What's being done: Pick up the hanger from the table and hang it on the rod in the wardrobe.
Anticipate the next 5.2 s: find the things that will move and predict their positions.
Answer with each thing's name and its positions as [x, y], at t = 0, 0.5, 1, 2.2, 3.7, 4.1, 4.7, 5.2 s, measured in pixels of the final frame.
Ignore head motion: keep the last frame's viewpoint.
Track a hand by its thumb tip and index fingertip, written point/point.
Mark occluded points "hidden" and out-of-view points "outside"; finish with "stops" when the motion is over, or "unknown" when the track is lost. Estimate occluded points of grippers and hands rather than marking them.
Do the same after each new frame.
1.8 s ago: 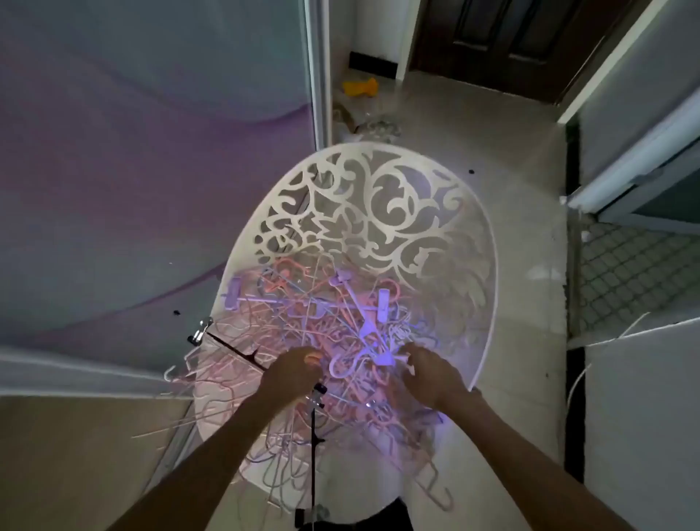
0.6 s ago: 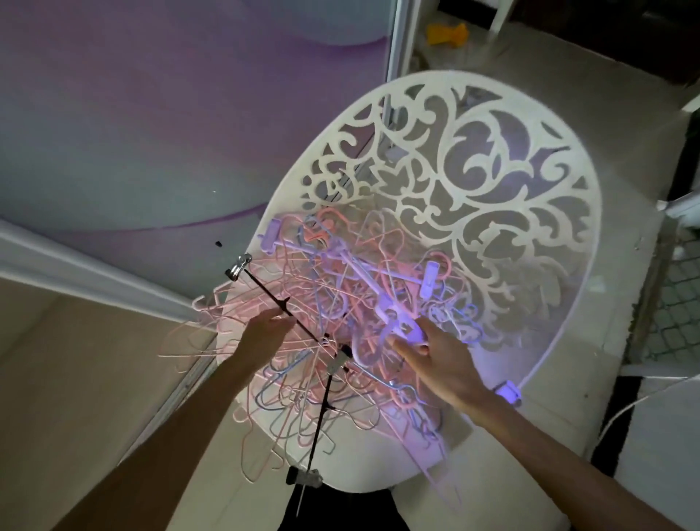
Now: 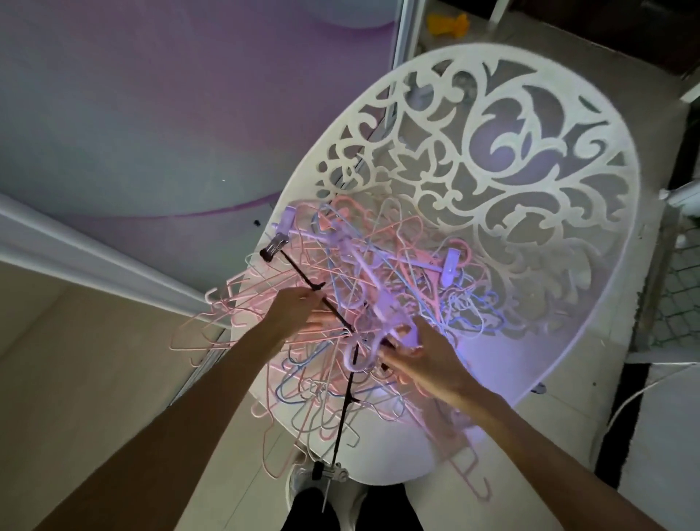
purple plastic clip hanger: [387, 310] [445, 297] [305, 453] hidden hidden hidden hidden hidden
black metal clip hanger: [319, 292] [286, 292] outside hidden hidden hidden hidden hidden
left hand: [322, 294]/[327, 301] [283, 278]/[298, 287] unknown
right hand: [375, 349]/[389, 333] [437, 318]/[459, 347] outside unknown

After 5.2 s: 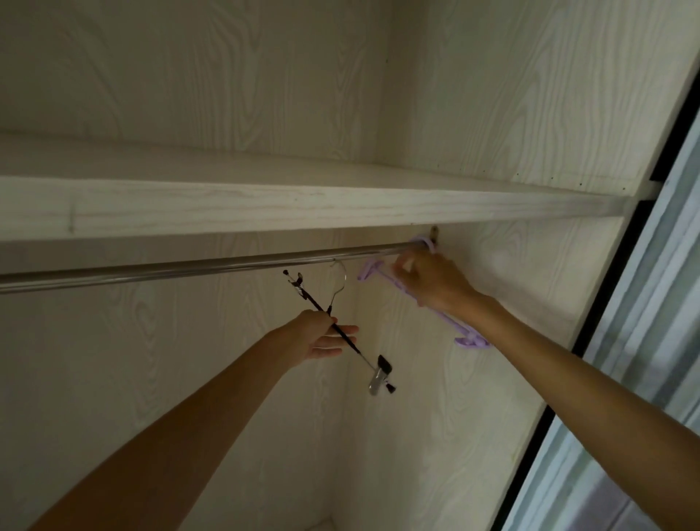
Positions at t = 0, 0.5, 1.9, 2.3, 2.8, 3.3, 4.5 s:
black metal clip hanger: [334, 325] [398, 291] [401, 287] [401, 287] [401, 287] hidden hidden
left hand: [334, 323]/[344, 324] [368, 283]/[364, 288] [339, 269]/[342, 235] [350, 296]/[354, 247] outside outside outside
right hand: [390, 264]/[394, 271] [426, 318]/[420, 327] [411, 262]/[412, 240] [430, 281]/[424, 269] outside outside outside

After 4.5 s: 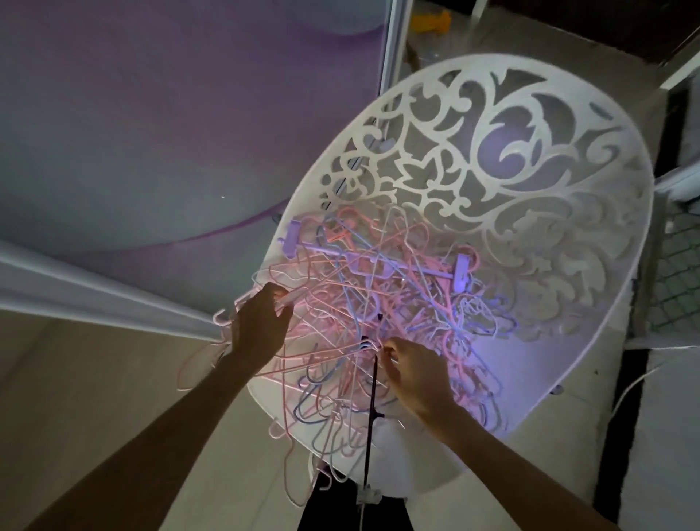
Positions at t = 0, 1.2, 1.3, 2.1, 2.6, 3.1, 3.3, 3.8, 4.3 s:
thin pink wire hanger: [290, 323] [290, 329] [292, 331] [288, 351] [301, 347] [291, 351] [288, 354] [279, 370] [292, 341]
thin pink wire hanger: hidden [272, 398] [272, 403] [276, 430] [277, 422] [272, 418] [270, 423] [267, 452] [300, 426]
left hand: [290, 299]/[283, 290] [295, 290]/[303, 301] [299, 292]/[301, 305] [305, 314]/[316, 323] [311, 317]/[309, 319] [301, 315]/[303, 317] [301, 319]/[306, 318] [307, 323]/[307, 336] [307, 303]/[312, 309]
right hand: [380, 344]/[384, 351] [434, 362]/[418, 334] [441, 362]/[432, 351] [399, 372]/[404, 375] [407, 392]/[406, 389] [412, 380]/[415, 395] [415, 372]/[412, 387] [430, 362]/[432, 410] [536, 326]/[542, 374]

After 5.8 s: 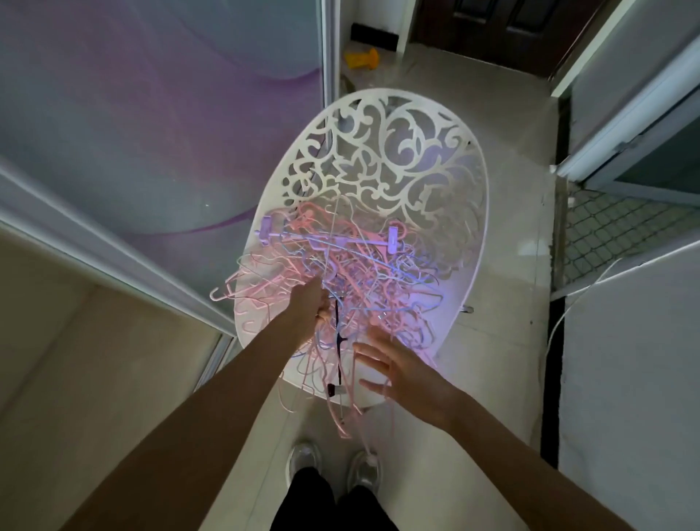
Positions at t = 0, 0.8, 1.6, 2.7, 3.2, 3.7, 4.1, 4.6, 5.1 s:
thin pink wire hanger: [320, 312] [273, 302] [263, 288] [202, 295] outside outside hidden hidden hidden
thin pink wire hanger: [334, 378] [244, 384] [241, 366] [230, 413] outside outside outside hidden hidden
left hand: [322, 282]/[325, 288] [302, 261]/[308, 273] [273, 250]/[270, 260] [217, 244]/[230, 247] [82, 465]/[86, 511] outside unknown
right hand: [366, 336]/[362, 326] [373, 357]/[373, 336] [358, 295]/[356, 300] [408, 251]/[409, 284] [240, 446]/[249, 486] unknown

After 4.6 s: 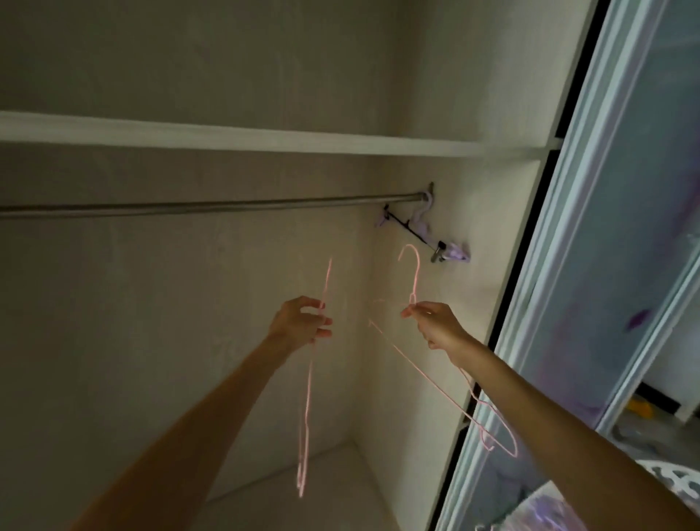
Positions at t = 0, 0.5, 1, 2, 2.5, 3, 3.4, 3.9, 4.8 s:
thin pink wire hanger: [313, 367] [351, 298] [355, 286] [357, 281] [378, 278] [406, 267] [397, 269] [389, 258] [408, 255]
thin pink wire hanger: [432, 361] [410, 278] [393, 279] [404, 253] [415, 254] stops
left hand: [321, 320]/[325, 310] [342, 253]/[340, 246] [351, 247]/[349, 240] [351, 240]/[351, 235] [372, 237]/[370, 235] [372, 204]/[371, 187] [327, 199]/[339, 195] [330, 199]/[341, 194] [359, 266]/[364, 246]
right hand: [411, 306]/[402, 313] [395, 238]/[391, 246] [379, 242]/[381, 249] [403, 202]/[395, 189] [381, 208]/[381, 224] [409, 209]/[402, 216] [391, 222]/[391, 229] [391, 212]/[390, 195] [437, 267]/[434, 261]

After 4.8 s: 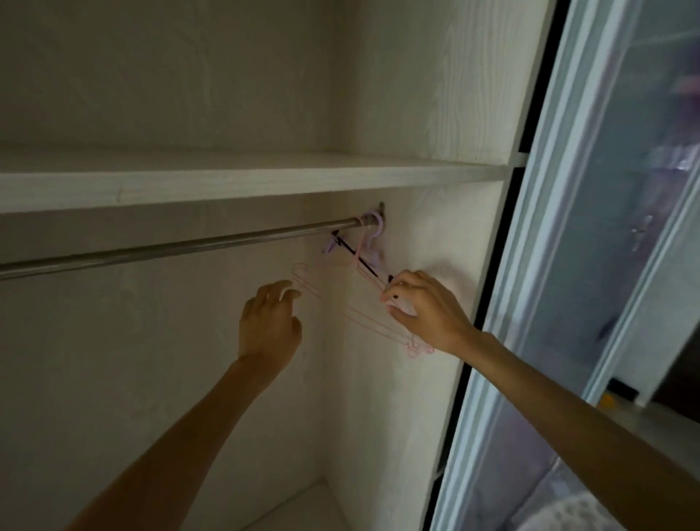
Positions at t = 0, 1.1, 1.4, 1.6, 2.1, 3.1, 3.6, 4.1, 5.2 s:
left hand: [292, 314]/[297, 287] outside outside outside outside outside outside outside outside
right hand: [388, 308]/[383, 300] outside outside outside outside outside outside outside outside

